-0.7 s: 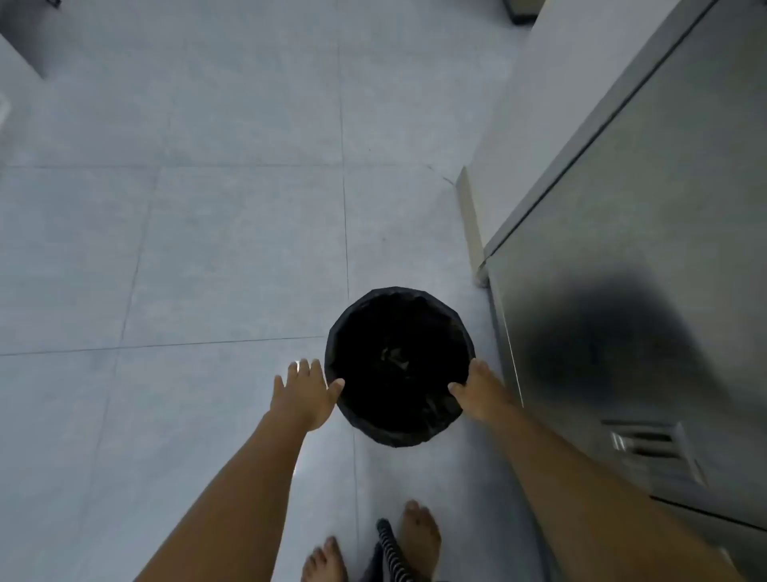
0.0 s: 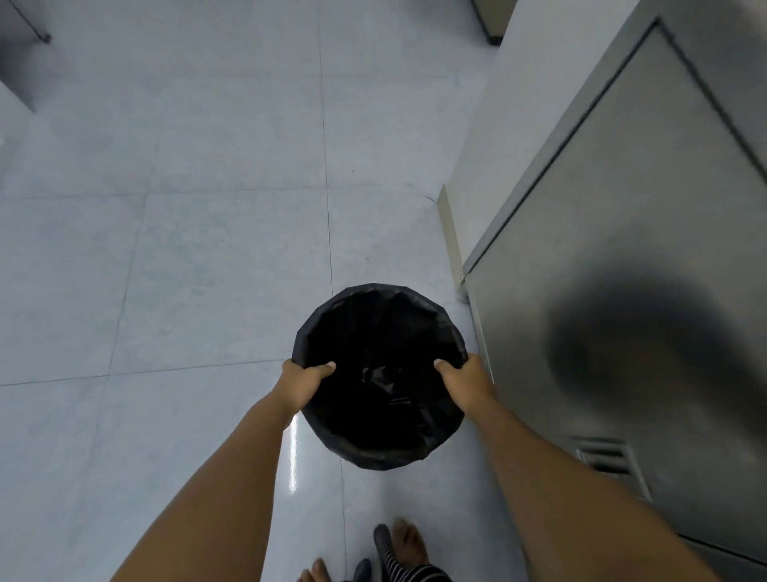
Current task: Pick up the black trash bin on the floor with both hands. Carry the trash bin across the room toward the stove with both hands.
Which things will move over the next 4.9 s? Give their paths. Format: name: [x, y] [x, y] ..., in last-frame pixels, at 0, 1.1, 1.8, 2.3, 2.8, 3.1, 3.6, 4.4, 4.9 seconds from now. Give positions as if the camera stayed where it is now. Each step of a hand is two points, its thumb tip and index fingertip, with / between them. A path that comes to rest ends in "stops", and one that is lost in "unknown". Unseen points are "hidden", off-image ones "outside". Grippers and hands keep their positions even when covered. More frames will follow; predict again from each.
black trash bin with liner: [380, 376] outside outside outside outside outside outside outside outside
left hand: [333, 364]/[308, 364] outside outside outside outside outside outside outside outside
right hand: [437, 359]/[455, 361] outside outside outside outside outside outside outside outside

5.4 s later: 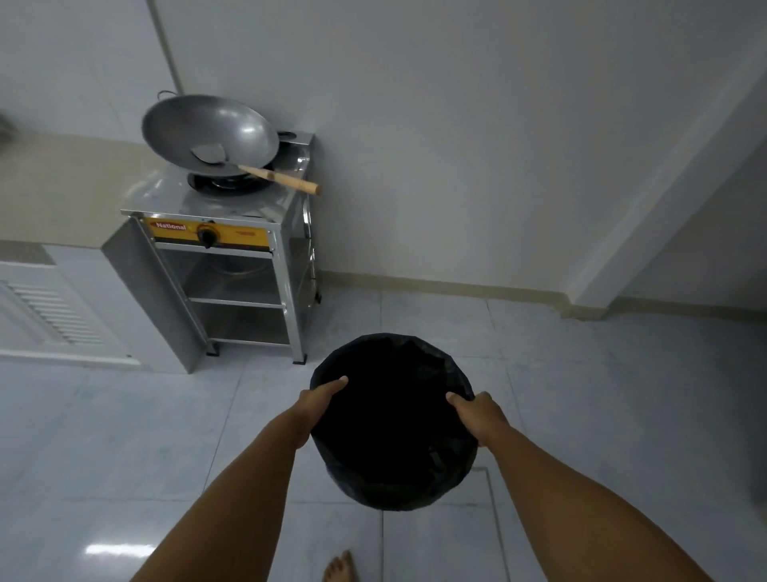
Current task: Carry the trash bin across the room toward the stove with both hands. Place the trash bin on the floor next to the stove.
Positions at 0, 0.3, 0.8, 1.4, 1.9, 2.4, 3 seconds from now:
black trash bin with liner: [393, 419] [385, 341] [378, 285] [364, 309] [362, 314] [363, 298] [363, 285]
left hand: [349, 374]/[337, 387] [348, 302]/[339, 318] [353, 263]/[345, 279] [347, 292]/[335, 310] [342, 307]/[325, 311] [346, 298]/[327, 293] [346, 280]/[326, 281]
right hand: [444, 390]/[467, 401] [429, 321]/[451, 335] [408, 271]/[423, 282] [383, 300]/[397, 302] [381, 311]/[398, 308] [380, 299]/[397, 294] [381, 283]/[395, 276]

